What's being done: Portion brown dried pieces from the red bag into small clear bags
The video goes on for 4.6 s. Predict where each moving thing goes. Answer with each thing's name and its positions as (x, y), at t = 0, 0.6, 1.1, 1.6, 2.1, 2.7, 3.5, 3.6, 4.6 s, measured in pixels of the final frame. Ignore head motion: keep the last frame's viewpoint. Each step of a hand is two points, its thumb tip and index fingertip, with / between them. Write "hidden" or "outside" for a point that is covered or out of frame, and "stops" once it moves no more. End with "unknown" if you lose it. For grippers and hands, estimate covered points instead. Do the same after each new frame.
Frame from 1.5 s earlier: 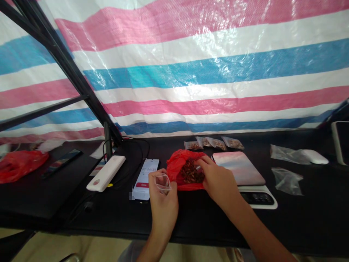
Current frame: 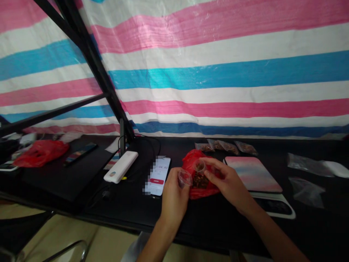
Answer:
small clear scoop cup: (201, 167) (192, 172) (200, 176) (202, 180) (198, 179) (202, 167) (201, 168) (203, 173) (196, 177)
small clear zip bag: (184, 179) (188, 181) (177, 185) (185, 186) (180, 181) (180, 179) (184, 182) (183, 180) (176, 179)
left hand: (187, 178)/(188, 176) (193, 179)/(193, 175) (184, 181)/(178, 183) (192, 186)/(188, 186) (191, 179)/(185, 180) (190, 173)/(186, 178) (191, 178)/(188, 179) (191, 179)/(187, 179) (189, 176)/(181, 178)
right hand: (203, 171)/(197, 162) (203, 180)/(185, 176) (209, 177)/(195, 172) (212, 182)/(198, 180) (204, 181)/(194, 173) (205, 170)/(199, 162) (209, 169)/(196, 164) (210, 174)/(198, 169) (201, 181)/(194, 173)

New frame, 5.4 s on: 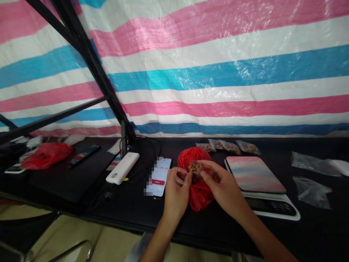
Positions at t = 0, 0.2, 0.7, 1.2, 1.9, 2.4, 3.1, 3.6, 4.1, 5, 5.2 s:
small clear zip bag: (181, 178) (186, 179) (183, 179) (181, 178) (240, 163) (249, 173) (252, 175) (249, 172) (247, 155) (212, 168) (212, 167)
left hand: (189, 172)/(187, 175) (192, 176)/(191, 176) (190, 175)/(186, 173) (185, 182)/(181, 169) (205, 206)/(212, 196) (218, 214)/(232, 211) (216, 206)/(230, 212) (213, 207)/(226, 212) (206, 204)/(217, 209) (200, 203)/(210, 207) (202, 202)/(213, 205)
right hand: (200, 171)/(195, 163) (201, 176)/(189, 168) (202, 170)/(195, 160) (192, 181)/(185, 184) (252, 148)/(256, 145) (265, 156)/(263, 155) (271, 157)/(266, 155) (241, 168)/(255, 158) (242, 161)/(250, 147) (218, 173)/(206, 161) (218, 171)/(210, 164)

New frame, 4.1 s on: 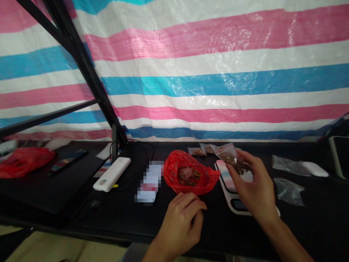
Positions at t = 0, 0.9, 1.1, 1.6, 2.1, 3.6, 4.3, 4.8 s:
small clear zip bag: (233, 159) (202, 172) (203, 171) (188, 176) (190, 182) (239, 178) (239, 178) (240, 165)
left hand: (196, 208)/(207, 212) (191, 207)/(201, 210) (193, 206)/(204, 208) (182, 186)/(182, 172) (182, 187)/(186, 172) (176, 193)/(186, 189) (180, 192)/(191, 191) (184, 191)/(195, 191)
right hand: (229, 164)/(236, 152) (208, 176)/(197, 165) (208, 175)/(200, 167) (196, 188)/(193, 183) (202, 179)/(200, 180) (263, 164)/(254, 159) (251, 167)/(247, 164) (236, 167)/(240, 159)

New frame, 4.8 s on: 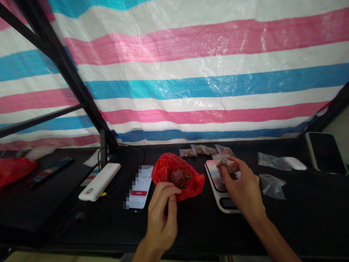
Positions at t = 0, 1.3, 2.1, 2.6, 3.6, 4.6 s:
small clear zip bag: (227, 164) (182, 191) (185, 192) (185, 199) (192, 203) (236, 152)
left hand: (171, 194)/(182, 193) (175, 185)/(186, 183) (177, 188)/(183, 187) (173, 190)/(177, 197) (176, 201)/(182, 204) (164, 195)/(174, 200)
right hand: (223, 166)/(227, 158) (187, 182)/(185, 184) (185, 183)/(184, 191) (180, 191)/(179, 198) (192, 190)/(187, 196) unknown

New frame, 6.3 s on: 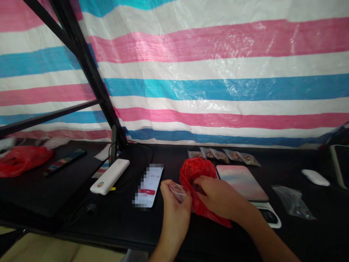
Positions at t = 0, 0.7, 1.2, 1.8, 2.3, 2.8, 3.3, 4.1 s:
small clear scoop cup: hidden (195, 186) (201, 187) (194, 180) (190, 183) (191, 175) (185, 183) (179, 185)
small clear zip bag: hidden (179, 191) (175, 190) (173, 197) (175, 192) (177, 188) (179, 190) (175, 190)
right hand: (198, 190)/(195, 192) (199, 191)/(192, 184) (210, 194)/(200, 186) (204, 184)/(192, 177) (194, 187)/(186, 179) (194, 179)/(187, 171) (191, 190)/(175, 182) (188, 189)/(169, 181)

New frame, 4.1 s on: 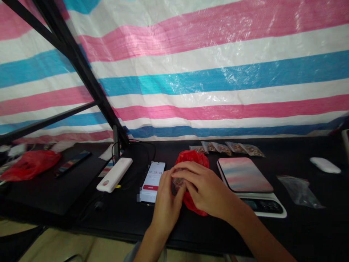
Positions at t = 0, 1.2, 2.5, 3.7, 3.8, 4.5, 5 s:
small clear scoop cup: (179, 180) (197, 170) (198, 175) (198, 171) (196, 172) (197, 176) (193, 181)
small clear zip bag: (176, 186) (172, 181) (173, 182) hidden hidden (164, 180) (172, 184)
left hand: (183, 182)/(180, 169) (179, 178)/(172, 167) (183, 179)/(180, 171) unknown
right hand: (189, 183)/(169, 177) (203, 174)/(192, 168) (205, 177)/(192, 172) (202, 177)/(198, 169) (202, 180)/(197, 171) (207, 182)/(200, 173) (203, 187)/(193, 176)

